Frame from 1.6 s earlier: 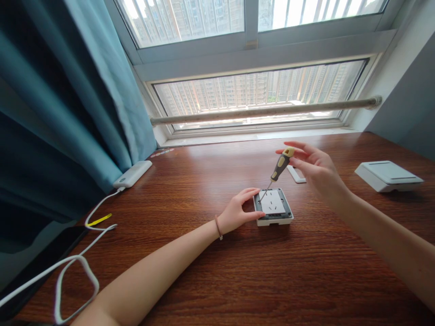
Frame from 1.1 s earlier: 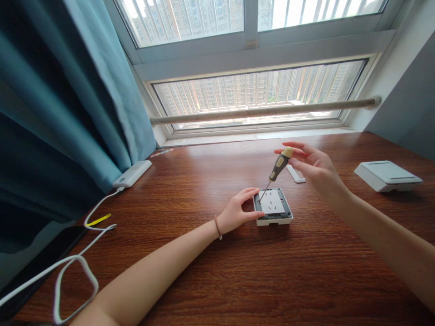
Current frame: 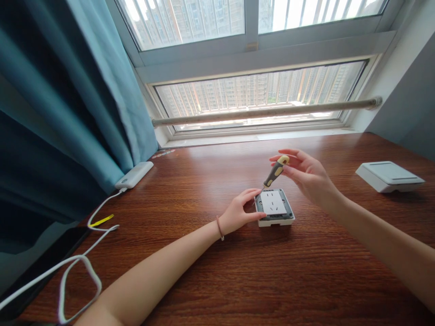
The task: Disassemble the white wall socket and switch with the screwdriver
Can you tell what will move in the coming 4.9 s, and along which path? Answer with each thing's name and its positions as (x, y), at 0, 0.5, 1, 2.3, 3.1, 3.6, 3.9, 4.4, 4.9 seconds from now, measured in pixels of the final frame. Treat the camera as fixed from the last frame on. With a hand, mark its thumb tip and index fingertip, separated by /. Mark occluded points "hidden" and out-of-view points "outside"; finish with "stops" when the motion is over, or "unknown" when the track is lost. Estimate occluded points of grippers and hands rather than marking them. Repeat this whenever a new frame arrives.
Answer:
yellow and gray screwdriver: (273, 176) (317, 216) (311, 226) stops
left hand: (266, 217)/(265, 191) (265, 216)/(262, 203) (260, 203)/(261, 204) (261, 202)/(261, 205) (261, 205)/(260, 205) (261, 203)/(260, 205) (260, 205)/(260, 208) (257, 201)/(259, 206) (229, 176)/(229, 178)
right hand: (284, 165)/(280, 153) (295, 187)/(295, 189) (285, 208)/(285, 197) (284, 207)/(286, 198) stops

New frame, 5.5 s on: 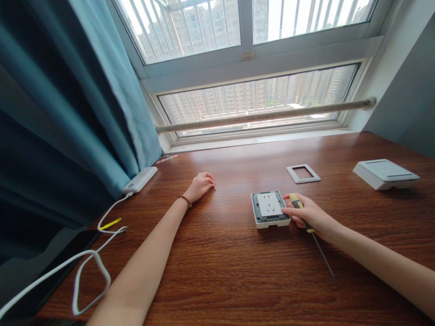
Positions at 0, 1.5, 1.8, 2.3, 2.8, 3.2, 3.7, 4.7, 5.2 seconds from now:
yellow and gray screwdriver: (309, 226) (309, 227) (316, 208) (303, 176) (299, 176) (299, 176) (296, 177) stops
left hand: (214, 184)/(214, 187) (212, 181)/(208, 178) (242, 193)/(240, 177) (275, 220)/(272, 189) (276, 219)/(276, 192) (275, 220)/(275, 193) unknown
right hand: (281, 208)/(283, 199) (283, 208)/(284, 200) (298, 182)/(308, 191) (298, 158)/(303, 167) (296, 158)/(301, 167) (297, 159)/(301, 167) (285, 175)/(292, 165) (294, 163)/(293, 155) (297, 161)/(295, 152)

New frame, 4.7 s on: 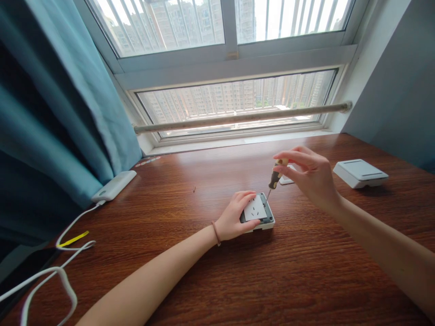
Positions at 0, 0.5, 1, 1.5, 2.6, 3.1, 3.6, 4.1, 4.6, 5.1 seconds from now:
right hand: (275, 167)/(274, 158) (277, 165)/(276, 156) (278, 164)/(274, 156) (280, 160)/(273, 152) (277, 163)/(279, 152) (277, 163)/(278, 152) (279, 159)/(277, 150) (281, 156)/(277, 151) (280, 159)/(279, 148) (282, 157)/(280, 148)

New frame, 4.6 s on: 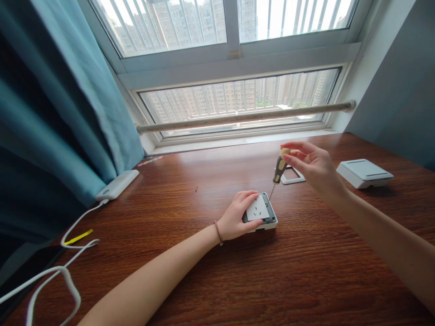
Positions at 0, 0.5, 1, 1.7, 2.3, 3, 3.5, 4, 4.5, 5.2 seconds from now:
right hand: (283, 158)/(282, 147) (286, 156)/(283, 148) (284, 161)/(281, 141) (286, 156)/(281, 147) (282, 163)/(281, 150) (280, 166)/(282, 150) (280, 165)/(283, 151) (281, 162)/(283, 150) stops

